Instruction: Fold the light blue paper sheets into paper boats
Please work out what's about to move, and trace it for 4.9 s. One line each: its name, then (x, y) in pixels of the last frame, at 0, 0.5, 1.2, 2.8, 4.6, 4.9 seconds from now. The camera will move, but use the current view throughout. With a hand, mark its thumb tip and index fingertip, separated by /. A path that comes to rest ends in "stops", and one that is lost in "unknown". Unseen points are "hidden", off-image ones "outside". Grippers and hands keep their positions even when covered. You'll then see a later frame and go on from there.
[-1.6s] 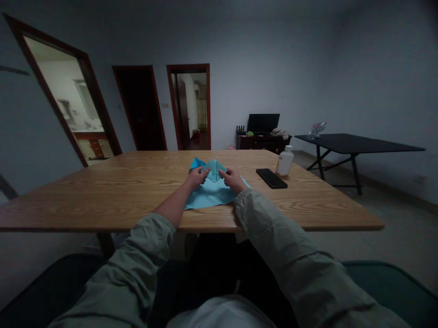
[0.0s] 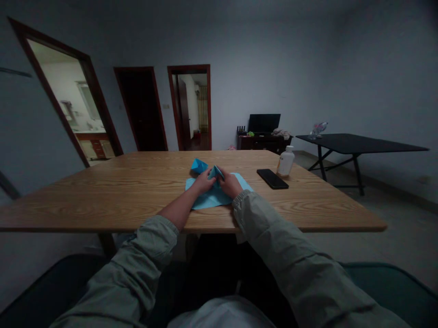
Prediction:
left hand: (217, 178)/(218, 170) (210, 174)/(210, 167) (215, 173)/(216, 168) (205, 172)/(203, 168) (210, 166)/(212, 170) (210, 170)/(213, 169)
right hand: (219, 176)/(216, 167) (222, 177)/(218, 168) (216, 176)/(215, 170) (229, 173)/(228, 171) (213, 184)/(213, 173) (215, 176)/(216, 173)

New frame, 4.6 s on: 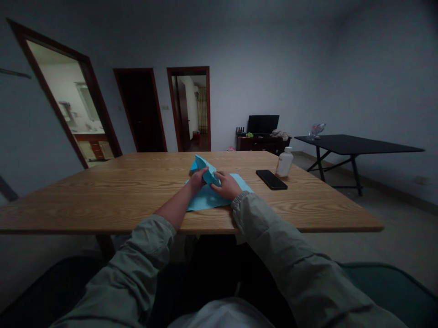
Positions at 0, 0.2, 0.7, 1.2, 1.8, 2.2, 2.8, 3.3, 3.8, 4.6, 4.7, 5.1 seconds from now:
light blue creased paper sheet: (209, 172) (211, 169) (215, 167) (212, 166) (213, 167) (212, 166) (215, 176) (214, 186) (215, 190) stops
left hand: (209, 167)/(211, 171) (208, 171)/(212, 170) (214, 174)/(210, 167) (215, 174)/(212, 171) (201, 169)/(199, 170) (192, 165)/(186, 166) (191, 177)/(191, 174) (190, 192)/(187, 191) (191, 184)/(186, 182) (186, 183)/(187, 181) stops
right hand: (212, 185)/(212, 174) (214, 177)/(214, 174) (214, 176)/(215, 173) (219, 174)/(220, 173) (227, 173)/(226, 172) (236, 170)/(236, 168) (244, 170)/(243, 176) (240, 184)/(243, 185) stops

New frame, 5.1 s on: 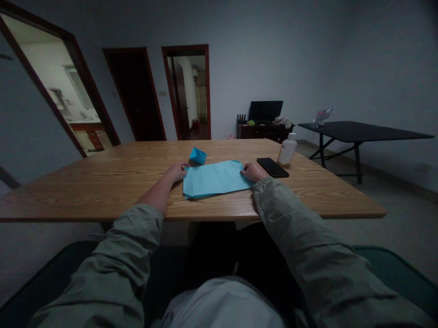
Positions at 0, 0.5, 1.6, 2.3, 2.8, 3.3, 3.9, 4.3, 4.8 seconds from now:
left hand: (185, 173)/(189, 168) (187, 175)/(190, 172) (201, 174)/(201, 171) (209, 176)/(207, 169) unknown
right hand: (241, 173)/(244, 173) (200, 202)/(191, 189) unknown

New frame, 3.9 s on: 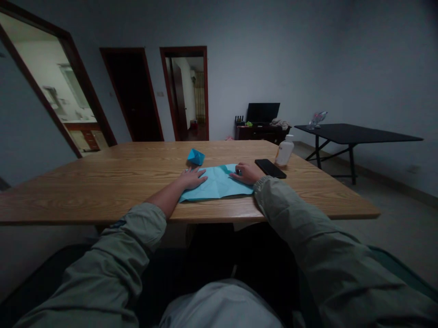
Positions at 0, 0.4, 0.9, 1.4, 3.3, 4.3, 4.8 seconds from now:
darker blue paper boat: (196, 158) (196, 158) (196, 158) (196, 158) (219, 152) (216, 159) (217, 158)
right hand: (232, 175)/(237, 174) (234, 171)/(235, 170) (238, 169)/(235, 165) (242, 167)/(242, 162) (228, 152)/(234, 138) (224, 153)/(223, 155) (223, 156)/(222, 160)

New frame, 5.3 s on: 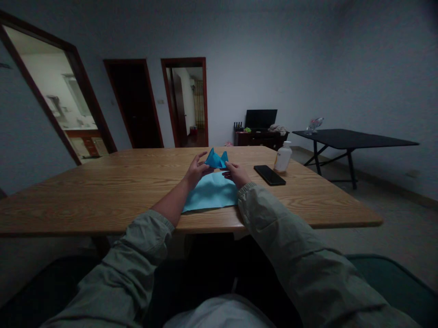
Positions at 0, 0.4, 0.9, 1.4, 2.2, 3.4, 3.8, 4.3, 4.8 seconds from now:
left hand: (211, 166)/(208, 153) (209, 167)/(209, 153) (208, 165)/(205, 158) (212, 163)/(207, 161) (208, 161)/(203, 157) (214, 163)/(213, 160) (213, 163)/(214, 162) (212, 161)/(212, 161) (213, 162)/(214, 166)
right hand: (225, 162)/(223, 166) (221, 165)/(221, 163) (217, 171)/(221, 155) (225, 164)/(227, 160) (225, 161)/(225, 159) (224, 162)/(228, 158) (222, 163)/(223, 166) stops

